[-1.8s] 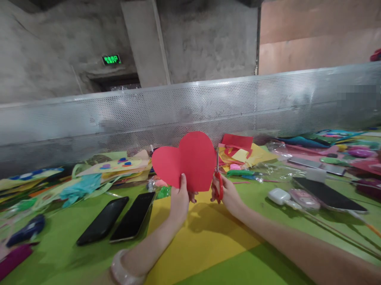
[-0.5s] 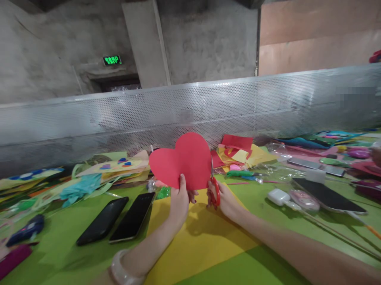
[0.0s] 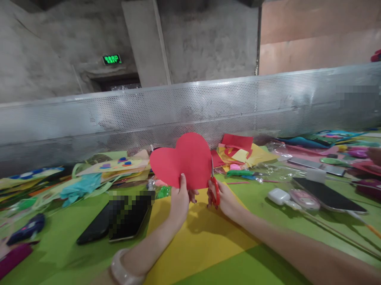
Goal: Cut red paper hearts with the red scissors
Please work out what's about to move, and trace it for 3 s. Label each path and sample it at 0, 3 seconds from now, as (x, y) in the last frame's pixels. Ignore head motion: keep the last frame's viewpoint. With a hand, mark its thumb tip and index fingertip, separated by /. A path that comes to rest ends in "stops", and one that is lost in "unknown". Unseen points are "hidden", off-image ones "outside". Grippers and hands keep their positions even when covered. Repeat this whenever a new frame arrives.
red paper heart: (183, 163) (201, 153)
red-handled scissors: (214, 185) (222, 176)
right hand: (205, 184)/(210, 190) (220, 174)/(218, 174)

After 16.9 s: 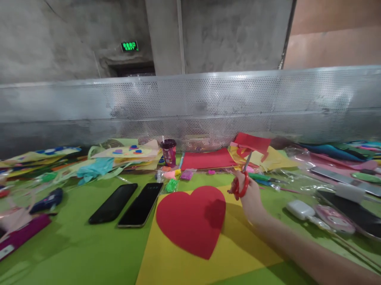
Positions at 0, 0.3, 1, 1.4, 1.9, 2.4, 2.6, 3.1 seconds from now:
red paper heart: (193, 219) (193, 219) (205, 230) (207, 232) (212, 237) (211, 243) stops
red-handled scissors: (242, 177) (245, 174) (233, 181) (231, 182) (232, 180) (240, 174) stops
right hand: (234, 171)/(236, 184) (239, 169)/(239, 178) (224, 179)/(229, 187) (222, 180)/(226, 190) (224, 178)/(228, 187) (234, 172)/(235, 178) stops

